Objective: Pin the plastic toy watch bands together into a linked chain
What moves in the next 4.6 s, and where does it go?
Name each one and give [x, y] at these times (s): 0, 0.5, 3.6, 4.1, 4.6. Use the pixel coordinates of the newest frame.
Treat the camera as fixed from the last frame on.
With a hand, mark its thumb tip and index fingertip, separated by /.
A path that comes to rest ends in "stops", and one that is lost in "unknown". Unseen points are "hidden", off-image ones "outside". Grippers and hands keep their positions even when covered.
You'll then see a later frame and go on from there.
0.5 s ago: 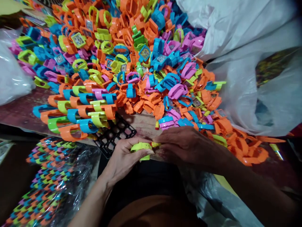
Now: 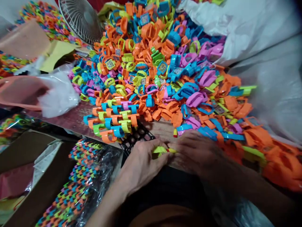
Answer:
yellow-green toy watch: [160, 151] hidden hidden hidden [149, 111]
left hand: [174, 155]/[173, 158] [131, 125]/[134, 112] unknown

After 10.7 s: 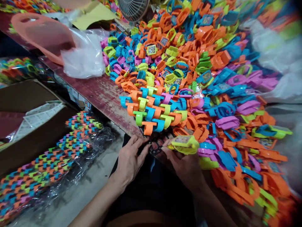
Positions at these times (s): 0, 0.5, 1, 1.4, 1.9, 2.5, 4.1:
yellow-green toy watch: [184, 145] [163, 141] [161, 141] hidden hidden hidden hidden
orange toy watch: [181, 132] [181, 132] [181, 132] [181, 132] [181, 132] [165, 140] hidden
left hand: [149, 146]/[151, 140] [147, 146]/[144, 137] [155, 151]/[159, 136] [156, 144]/[168, 138] [151, 141]/[163, 136] [152, 142]/[162, 139] [199, 160]/[215, 156]
right hand: [165, 148]/[164, 146] [153, 143]/[152, 145] [154, 145]/[148, 140] [178, 149]/[175, 141] [189, 146]/[187, 143] [164, 141]/[158, 137] [246, 128]/[246, 134]

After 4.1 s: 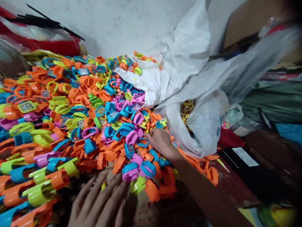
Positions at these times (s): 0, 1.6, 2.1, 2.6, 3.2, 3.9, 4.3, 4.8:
yellow-green toy watch: hidden [150, 141] [147, 152] [132, 158] [114, 182] [117, 179] [114, 188] [103, 207]
small yellow pin: hidden hidden hidden hidden [131, 165] [134, 167] [132, 176] [132, 190]
right hand: [148, 134]/[151, 137] [140, 159]/[139, 156] [186, 116]/[182, 116] [183, 118]/[184, 121] [135, 167]/[130, 163] [138, 170]/[133, 166] [138, 177]/[135, 179] [146, 198]/[132, 192]

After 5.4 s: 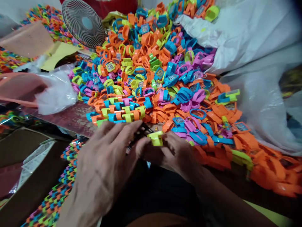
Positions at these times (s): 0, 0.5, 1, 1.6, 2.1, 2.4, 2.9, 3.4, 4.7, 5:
yellow-green toy watch: [156, 138] [141, 131] [143, 133] [144, 130] [134, 129] [132, 126] [133, 124] stops
orange toy watch: hidden hidden hidden hidden hidden hidden hidden [158, 116] [167, 136] [169, 149]
small yellow pin: [157, 131] [157, 131] [157, 131] [157, 131] [157, 131] [157, 131] [157, 132] [184, 115] [182, 135] [182, 142]
left hand: [147, 143]/[144, 124] [126, 139]/[126, 130] [125, 140]/[122, 125] [124, 140]/[122, 125] [131, 137]/[130, 120] [135, 131]/[136, 119] [142, 141]/[150, 130] [160, 122]/[159, 116] [171, 132]/[172, 139] [170, 144]/[175, 149]
right hand: [163, 144]/[158, 144] [139, 136]/[135, 134] [137, 137]/[135, 135] [141, 135]/[137, 135] [136, 136]/[131, 134] [137, 137]/[133, 134] [155, 136]/[149, 132] [185, 119]/[179, 113] [187, 139]/[178, 133] [184, 144]/[176, 141]

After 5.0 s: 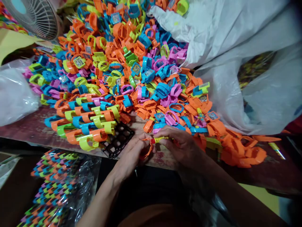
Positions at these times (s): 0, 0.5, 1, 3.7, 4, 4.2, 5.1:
orange toy watch: [148, 149] [150, 150] [155, 160] [141, 121] stops
blue toy watch: [159, 125] [159, 125] [159, 125] [159, 121] [160, 123] [158, 125] [152, 135]
small yellow pin: [159, 139] [161, 143] [170, 160] hidden hidden hidden hidden
small yellow pin: hidden hidden hidden hidden [286, 55] [242, 77] [177, 126]
left hand: [149, 143]/[154, 147] [155, 145]/[159, 149] [170, 158]/[164, 164] [171, 120]/[171, 118] [171, 122]/[172, 120] [172, 125]/[170, 122] [164, 133]/[162, 128]
right hand: [161, 141]/[153, 139] [164, 145]/[160, 143] [175, 160]/[165, 160] [235, 85]/[237, 85] [288, 54]/[277, 54] [242, 80]/[235, 77] [173, 128]/[171, 127]

